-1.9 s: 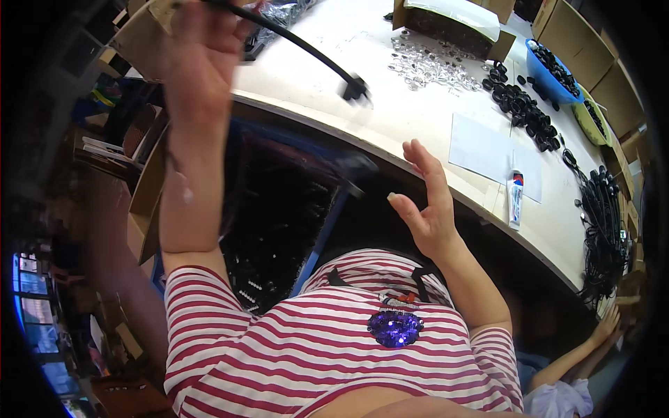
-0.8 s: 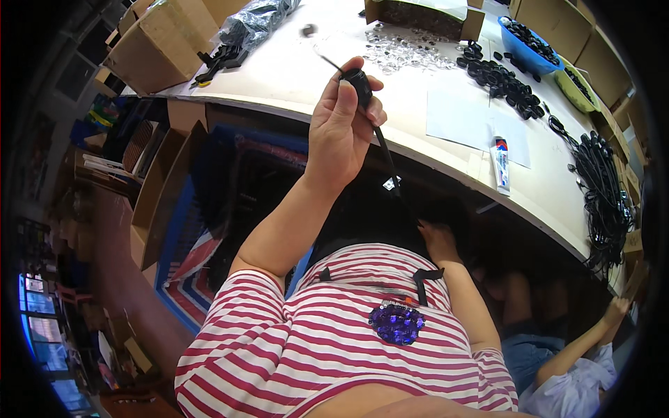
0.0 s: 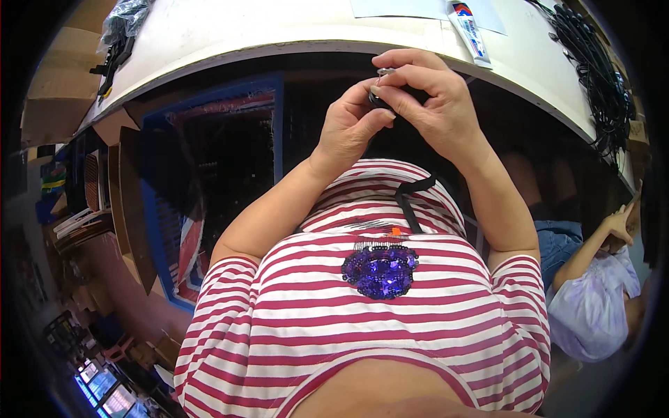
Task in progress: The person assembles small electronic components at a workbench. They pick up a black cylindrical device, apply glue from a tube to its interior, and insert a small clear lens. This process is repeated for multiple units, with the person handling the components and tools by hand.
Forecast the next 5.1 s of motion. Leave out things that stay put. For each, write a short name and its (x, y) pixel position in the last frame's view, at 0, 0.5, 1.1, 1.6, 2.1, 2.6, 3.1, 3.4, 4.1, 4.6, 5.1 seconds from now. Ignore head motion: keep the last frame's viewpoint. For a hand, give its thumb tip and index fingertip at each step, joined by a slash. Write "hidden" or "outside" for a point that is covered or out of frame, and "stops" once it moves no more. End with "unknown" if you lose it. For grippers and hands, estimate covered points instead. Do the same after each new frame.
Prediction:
black gooseneck lamp with cylindrical head: (379, 98) (382, 116) (404, 126) (420, 134) (424, 134) (425, 141) (426, 137) (416, 135) (411, 126) (406, 121) (399, 119)
left hand: (389, 113)/(389, 81) (388, 128)/(388, 97) (348, 101)/(349, 98) (362, 120)/(356, 117) (367, 112)/(359, 110) (370, 111)/(362, 109) (372, 115)/(367, 113) (371, 107)/(372, 106) (370, 110)/(367, 111) (367, 90)/(365, 97) (367, 87)/(366, 96)
right hand: (383, 90)/(383, 84) (366, 82)/(365, 88) (374, 105)/(379, 111) (384, 115)/(387, 120) (398, 113)/(397, 116) (391, 111)/(391, 120) (393, 114)/(393, 119) (390, 107)/(383, 112) (388, 107)/(379, 101) (391, 101)/(385, 87) (390, 104)/(381, 95)

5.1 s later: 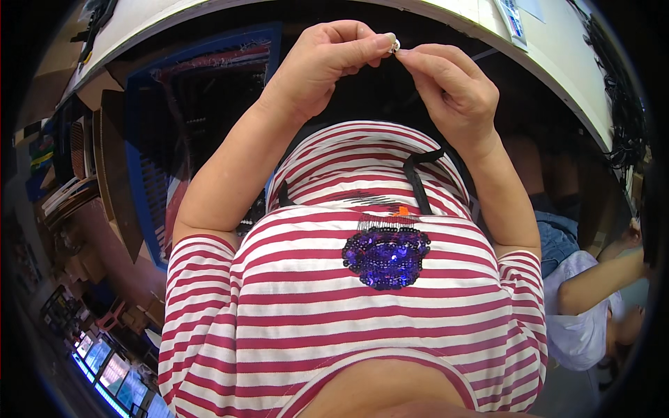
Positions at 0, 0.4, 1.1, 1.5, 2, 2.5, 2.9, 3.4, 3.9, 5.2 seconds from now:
black gooseneck lamp with cylindrical head: (421, 85) (415, 83) (362, 20) (380, 0) (380, 21) (387, 43) (389, 48) (386, 31) (389, 40) (388, 41)
white glue tube: (511, 19) (511, 19) (511, 19) (487, 16) (433, 65) (433, 86) (433, 91) (476, 86) (511, 89) (482, 100)
left hand: (388, 42)/(385, 53) (393, 59)/(392, 35) (399, 32)/(401, 31) (428, 16)/(420, 6) (429, 38)/(424, 29) (432, 65)/(423, 55) (431, 73)/(423, 58) (426, 68)/(429, 36) (392, 62)/(394, 51) (388, 61)/(392, 51)
right hand: (411, 66)/(404, 55) (409, 45)/(402, 35) (475, 30)/(473, 13) outside (426, 33)/(441, 43) (426, 54)/(434, 63) (423, 58)/(436, 69) (466, 44)/(465, 63) (483, 33)/(505, 90) (446, 47)/(442, 78)

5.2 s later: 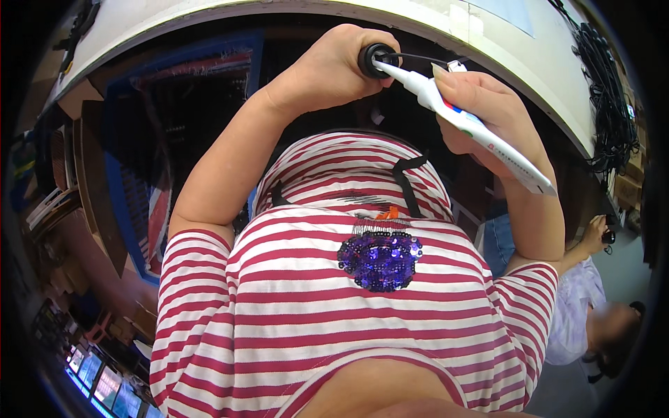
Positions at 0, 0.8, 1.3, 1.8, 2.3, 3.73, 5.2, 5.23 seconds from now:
black gooseneck lamp with cylindrical head: (377, 61) (386, 16) (379, 28) (406, 35) (395, 30) outside (360, 3) (358, 1)
white glue tube: (470, 127) (500, 19) (488, 9) stops
left hand: (377, 81)/(382, 71) (409, 46)/(414, 2) (414, 41)/outside (436, 49)/(446, 15) (437, 51)/(444, 10) outside (369, 21)/(380, 8) (367, 19)/(380, 4)
right hand: (438, 74)/(432, 105) (494, 10)/(499, 15) (350, 106)/(348, 83) (340, 102)/(341, 108) (340, 106)/(345, 111) outside outside outside

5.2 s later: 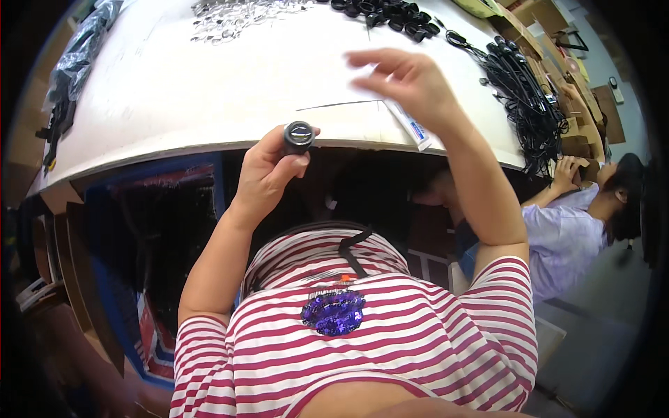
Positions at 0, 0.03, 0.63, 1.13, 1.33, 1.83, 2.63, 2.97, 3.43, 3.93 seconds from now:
black gooseneck lamp with cylindrical head: (298, 138) (296, 136) (288, 135) (292, 140) (300, 142) (319, 158) (345, 176) (349, 174) (352, 170) (355, 167)
black ribbed ring cap: hidden hidden (397, 34) (318, 78) (315, 104) (324, 154) (358, 172) (366, 166) (368, 161) (369, 153)
left hand: (307, 155)/(313, 136) (305, 154)/(312, 132) (300, 150)/(307, 130) (295, 159)/(305, 136) (302, 162)/(310, 143) (323, 181)/(329, 164) (350, 197)/(351, 180) (354, 194)/(354, 175) (364, 188)/(360, 167) (362, 186)/(358, 161)
right hand: (358, 87)/(350, 63) (375, 66)/(373, 44) (389, 44)/(392, 31) (322, 86)/(320, 66) (323, 119)/(312, 91) (335, 166)/(322, 139) (353, 199)/(366, 163) (356, 194)/(361, 159) (365, 180)/(375, 149) (364, 166)/(379, 152)

